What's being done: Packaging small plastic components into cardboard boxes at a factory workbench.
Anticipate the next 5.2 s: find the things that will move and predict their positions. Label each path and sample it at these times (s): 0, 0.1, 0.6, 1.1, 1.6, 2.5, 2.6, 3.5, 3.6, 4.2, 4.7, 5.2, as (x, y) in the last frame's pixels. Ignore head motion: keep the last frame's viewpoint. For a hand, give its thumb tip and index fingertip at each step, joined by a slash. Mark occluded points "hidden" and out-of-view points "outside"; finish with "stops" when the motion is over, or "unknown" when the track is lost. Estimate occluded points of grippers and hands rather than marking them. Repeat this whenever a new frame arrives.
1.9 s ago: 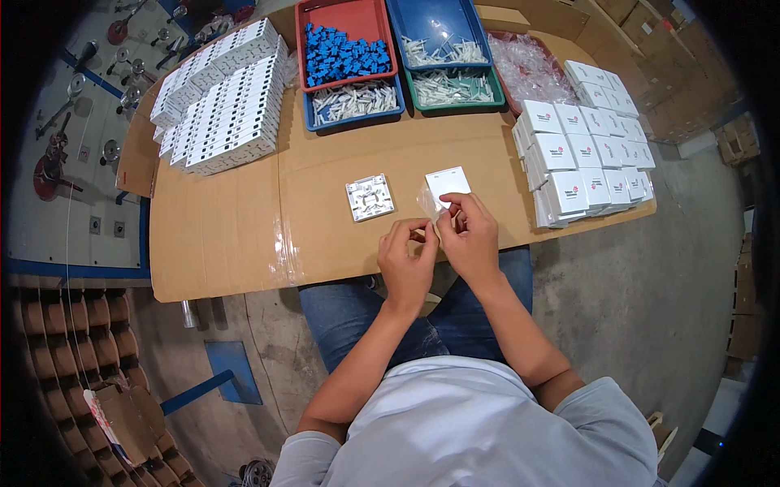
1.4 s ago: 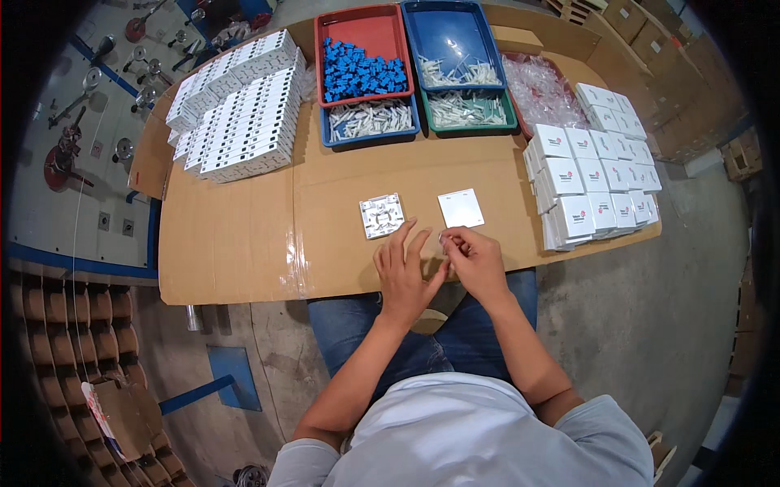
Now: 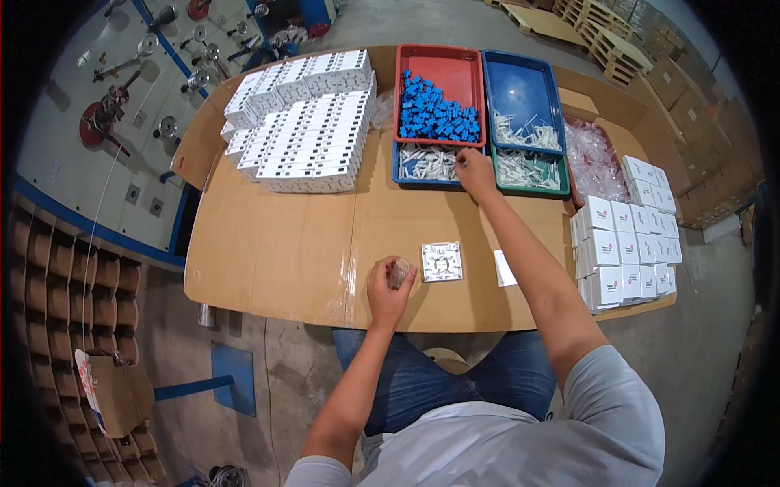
small white plastic pin: hidden (461, 160) (412, 265) hidden hidden hidden hidden hidden hidden hidden hidden hidden
small white plastic pin: hidden hidden hidden hidden hidden (514, 139) (488, 174) hidden hidden hidden hidden hidden
small white plastic pin: hidden hidden hidden hidden hidden hidden hidden hidden hidden (455, 155) (430, 209) (405, 252)
right hand: (459, 162)/(460, 160) (460, 160)/(463, 157) (411, 268)/(413, 266) (507, 179)/(505, 176) (526, 139)/(523, 139) (514, 137)/(514, 137) (487, 173)/(488, 171) (461, 161)/(462, 157) (453, 170)/(459, 170) (454, 159)/(454, 158) (432, 204)/(432, 203) (412, 255)/(408, 251)

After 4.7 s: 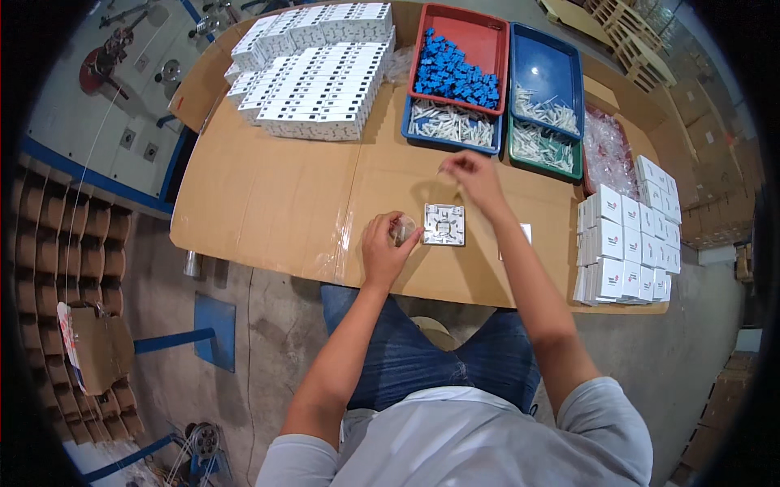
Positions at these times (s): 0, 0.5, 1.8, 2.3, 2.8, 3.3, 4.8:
small clear plastic bag: (401, 229) (406, 228) (401, 228) (403, 231) (405, 228) (402, 232) (459, 276)
small white plastic pin: (441, 170) (410, 210) hidden hidden hidden hidden hidden
left hand: (419, 230)/(400, 217) (414, 233)/(399, 220) (416, 232)/(398, 218) (420, 234)/(402, 219) (416, 231)/(398, 218) (415, 232)/(397, 216) (438, 267)/(439, 255)
right hand: (444, 166)/(443, 165) (417, 214)/(412, 210) (437, 203)/(436, 201) (457, 186)/(456, 183) (517, 135)/(520, 136) (527, 136)/(528, 135) (462, 273)/(461, 267)

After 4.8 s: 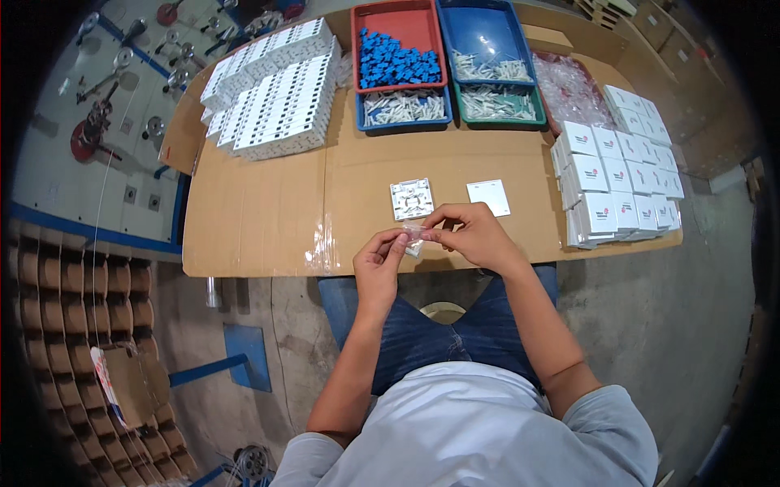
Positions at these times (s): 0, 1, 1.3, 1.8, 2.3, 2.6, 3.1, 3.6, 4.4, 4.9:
small clear plastic bag: (413, 237) (415, 255) (411, 258) (411, 201) stops
small blue plastic component: hidden hidden hidden hidden hidden hidden hidden hidden (424, 139) (411, 190)
left hand: (405, 239)/(405, 228) (410, 244)/(411, 241) (416, 252)/(411, 246) (405, 203)/(401, 197) (405, 208)/(401, 202) (405, 216)/(402, 210) (408, 217)/(399, 205) (427, 231)/(399, 191) (426, 227)/(399, 187) (429, 226)/(394, 181)
right hand: (427, 239)/(426, 233) (423, 250)/(423, 246) (420, 254)/(411, 251) (423, 196)/(417, 192) (423, 213)/(424, 211) (430, 222)/(427, 217) (431, 176)/(424, 178) (397, 54)/(398, 46) (431, 146)/(432, 137) (415, 201)/(414, 184)

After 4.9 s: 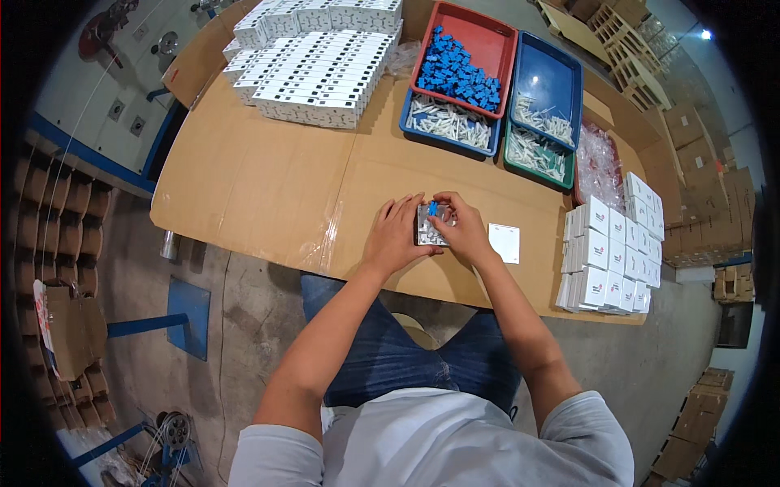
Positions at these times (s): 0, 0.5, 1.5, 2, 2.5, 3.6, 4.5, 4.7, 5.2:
white square compartmented box base: (434, 225) (431, 224) (432, 225) (432, 225) (437, 223) (443, 264) (437, 257) (470, 274) (473, 277)
white square lid with logo: (503, 243) (503, 243) (503, 243) (503, 243) (500, 240) (461, 257) (445, 258) (472, 278) (475, 281)
small blue plastic component: (433, 208) (426, 211) (422, 209) (419, 212) (417, 207) (417, 207) hidden hidden hidden
right hand: (433, 220)/(436, 203) (429, 220)/(427, 203) (428, 217)/(424, 200) (426, 222)/(422, 207) (497, 233)/(515, 228) (440, 272)/(446, 237) (458, 254)/(459, 226) (504, 235)/(475, 249) (504, 234)/(477, 253)

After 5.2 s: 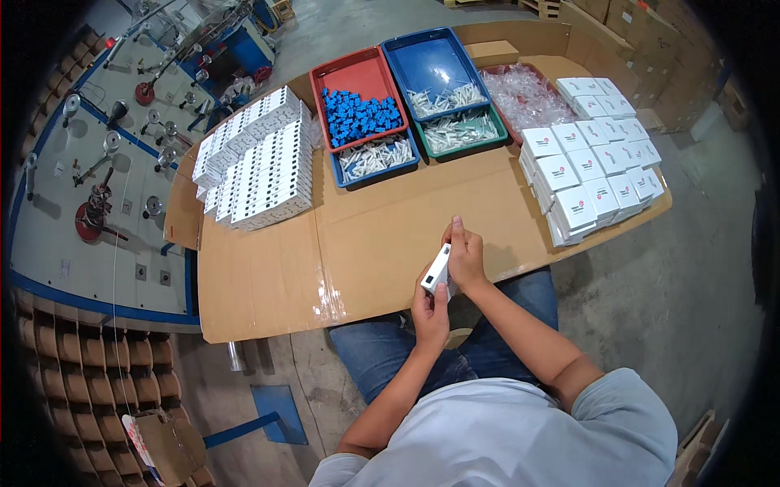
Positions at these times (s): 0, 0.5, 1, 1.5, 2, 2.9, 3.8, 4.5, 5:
white square compartmented box base: (435, 270) (412, 274) (401, 247) (288, 149) (259, 136) hidden hidden hidden hidden
white square lid with logo: (442, 272) (412, 270) (396, 243) (274, 146) (249, 135) hidden hidden hidden hidden
white square compartmented box base: hidden hidden hidden hidden hidden hidden (646, 190) (604, 208) (471, 263)
white square lid with logo: (652, 181) (652, 181) (652, 181) hidden hidden hidden (647, 184) (605, 198) (480, 259)
left hand: (440, 284)/(434, 266) (402, 274)/(400, 271) (361, 283)/(362, 273) (181, 382)/(183, 355) (175, 317)/(186, 288) (267, 363)/(258, 357) (462, 327)/(463, 316) (494, 281)/(500, 271) (446, 241)/(483, 242)
right hand: (452, 220)/(443, 247) (427, 272)/(424, 260) (412, 255)/(408, 241) (294, 156)/(302, 149) (259, 140)/(266, 127) (280, 149)/(290, 149) (634, 185)/(648, 188) (603, 218)/(612, 191) (486, 285)/(476, 235)

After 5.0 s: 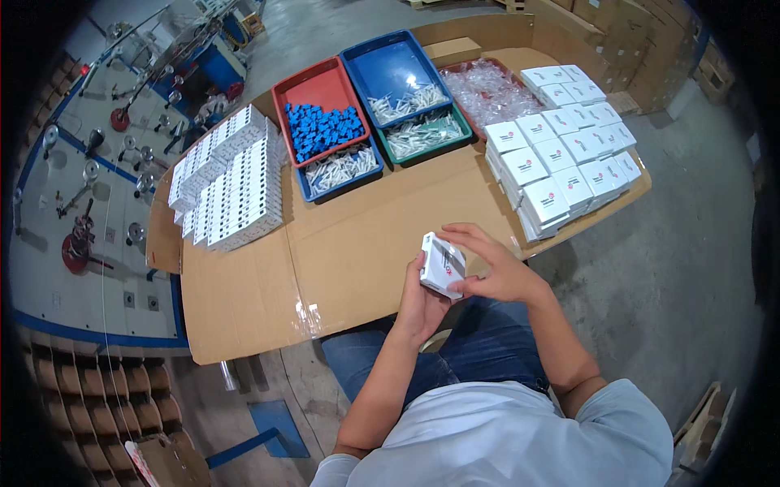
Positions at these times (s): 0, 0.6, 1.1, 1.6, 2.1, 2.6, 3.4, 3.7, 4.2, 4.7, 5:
white square compartmented box base: (438, 269) (419, 301) (403, 292) (399, 292) (406, 292) (370, 274) (369, 265) (368, 267) (367, 268) (368, 266) (361, 260)
white square lid with logo: (446, 264) (418, 293) (400, 284) (396, 287) (414, 253) (426, 243) stops
small clear plastic bag: hidden hidden hidden hidden hidden hidden hidden hidden (477, 98) (487, 84) (456, 177)
left hand: (411, 248)/(451, 246) (387, 254)/(443, 263) (375, 269)/(421, 261) (377, 270)/(416, 258) (374, 279)/(412, 264) (373, 278)/(347, 261) (394, 281)/(345, 256) (393, 285)/(343, 260) (391, 287)/(343, 263) (375, 282)/(339, 268) (428, 233)/(416, 221)
right hand: (454, 291)/(438, 240) (449, 324)/(410, 288) (412, 318)/(391, 266) (403, 319)/(391, 269) (437, 254)/(413, 229) (427, 264)/(436, 243) (497, 107)/(493, 102) (501, 100)/(494, 95) (480, 99)/(476, 95) (486, 82)/(484, 76) (460, 175)/(459, 167)

